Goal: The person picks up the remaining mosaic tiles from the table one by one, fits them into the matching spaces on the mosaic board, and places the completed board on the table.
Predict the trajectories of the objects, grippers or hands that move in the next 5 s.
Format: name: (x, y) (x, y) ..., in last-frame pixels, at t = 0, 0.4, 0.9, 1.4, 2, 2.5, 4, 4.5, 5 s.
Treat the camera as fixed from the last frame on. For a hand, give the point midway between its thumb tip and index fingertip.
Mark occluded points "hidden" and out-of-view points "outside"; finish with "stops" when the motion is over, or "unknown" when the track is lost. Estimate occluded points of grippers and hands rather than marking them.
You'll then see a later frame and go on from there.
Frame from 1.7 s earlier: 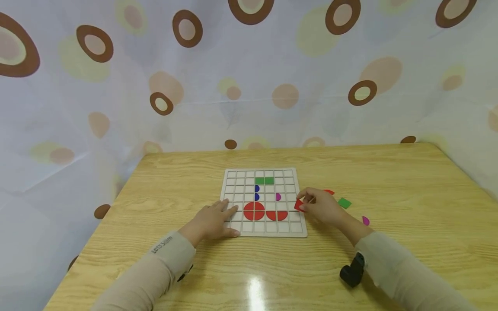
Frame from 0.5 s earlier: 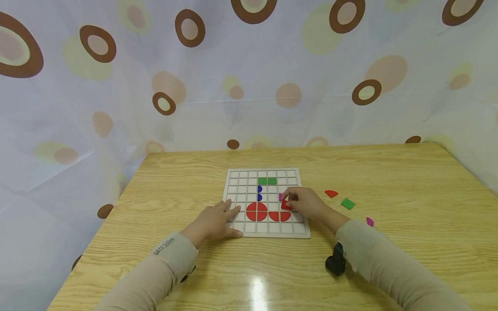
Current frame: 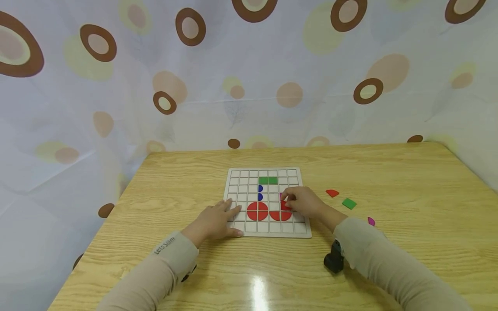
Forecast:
right hand: (288, 201) (288, 201) (288, 203) (289, 204) (301, 203) (315, 198) (334, 191) stops

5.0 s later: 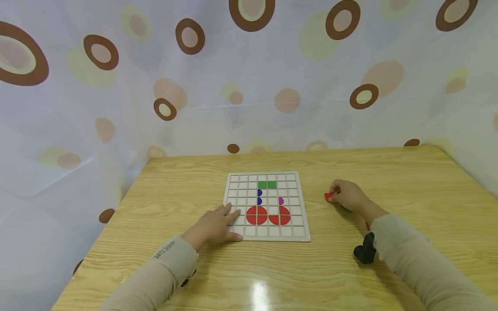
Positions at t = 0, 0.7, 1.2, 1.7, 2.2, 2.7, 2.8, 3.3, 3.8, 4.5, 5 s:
red quarter-circle tile: (329, 197) (318, 197) (308, 200) (298, 202) (286, 204) (278, 207) (277, 208) (275, 209) stops
right hand: (332, 195) (323, 194) (313, 196) (303, 199) (292, 201) (284, 203) (284, 204) (281, 205) stops

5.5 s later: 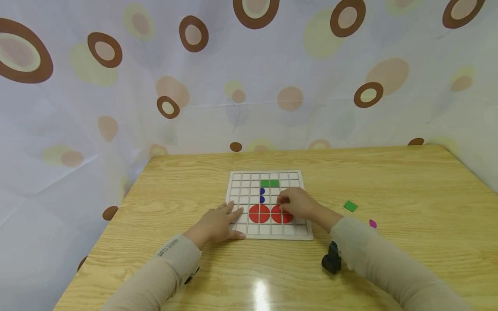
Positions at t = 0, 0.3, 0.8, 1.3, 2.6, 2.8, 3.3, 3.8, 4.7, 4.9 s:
magenta semicircle tile: (373, 224) (373, 224) (373, 224) (373, 224) (373, 224) (373, 227) (372, 223) (374, 222) (347, 213) (336, 210)
right hand: (283, 203) (289, 203) (306, 203) (321, 205) (366, 212) (368, 216) (370, 222) (370, 221) (347, 207) (337, 205)

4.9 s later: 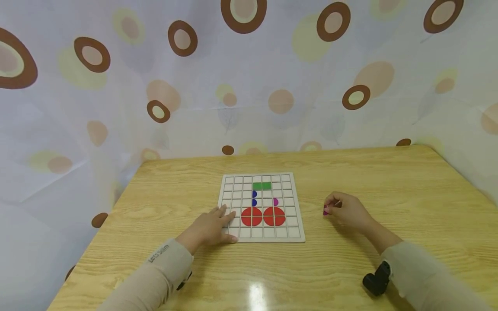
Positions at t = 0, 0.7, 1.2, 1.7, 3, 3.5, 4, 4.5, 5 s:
magenta semicircle tile: (326, 211) (301, 197) (289, 192) (280, 191) (276, 193) stops
right hand: (328, 205) (304, 192) (292, 188) (283, 188) (279, 190) stops

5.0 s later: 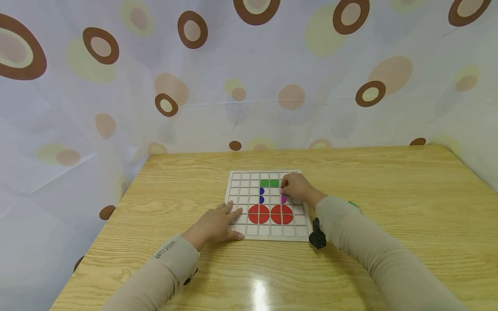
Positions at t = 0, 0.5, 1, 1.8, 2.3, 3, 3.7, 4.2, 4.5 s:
right hand: (286, 189) (287, 188) (290, 189) (312, 194) (323, 198) (344, 197) (354, 200) (352, 205) (352, 206)

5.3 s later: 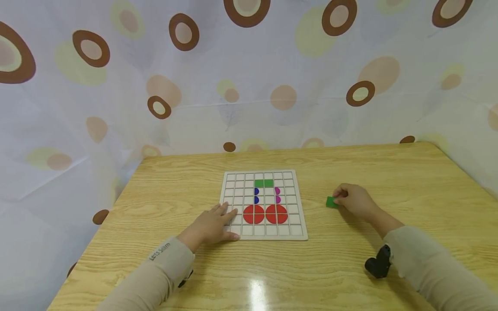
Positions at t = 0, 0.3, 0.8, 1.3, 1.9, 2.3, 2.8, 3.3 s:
green square tile: (331, 202) (320, 196) (304, 185) (291, 182) (280, 182) stops
right hand: (337, 197) (326, 192) (310, 182) (298, 180) (287, 179) stops

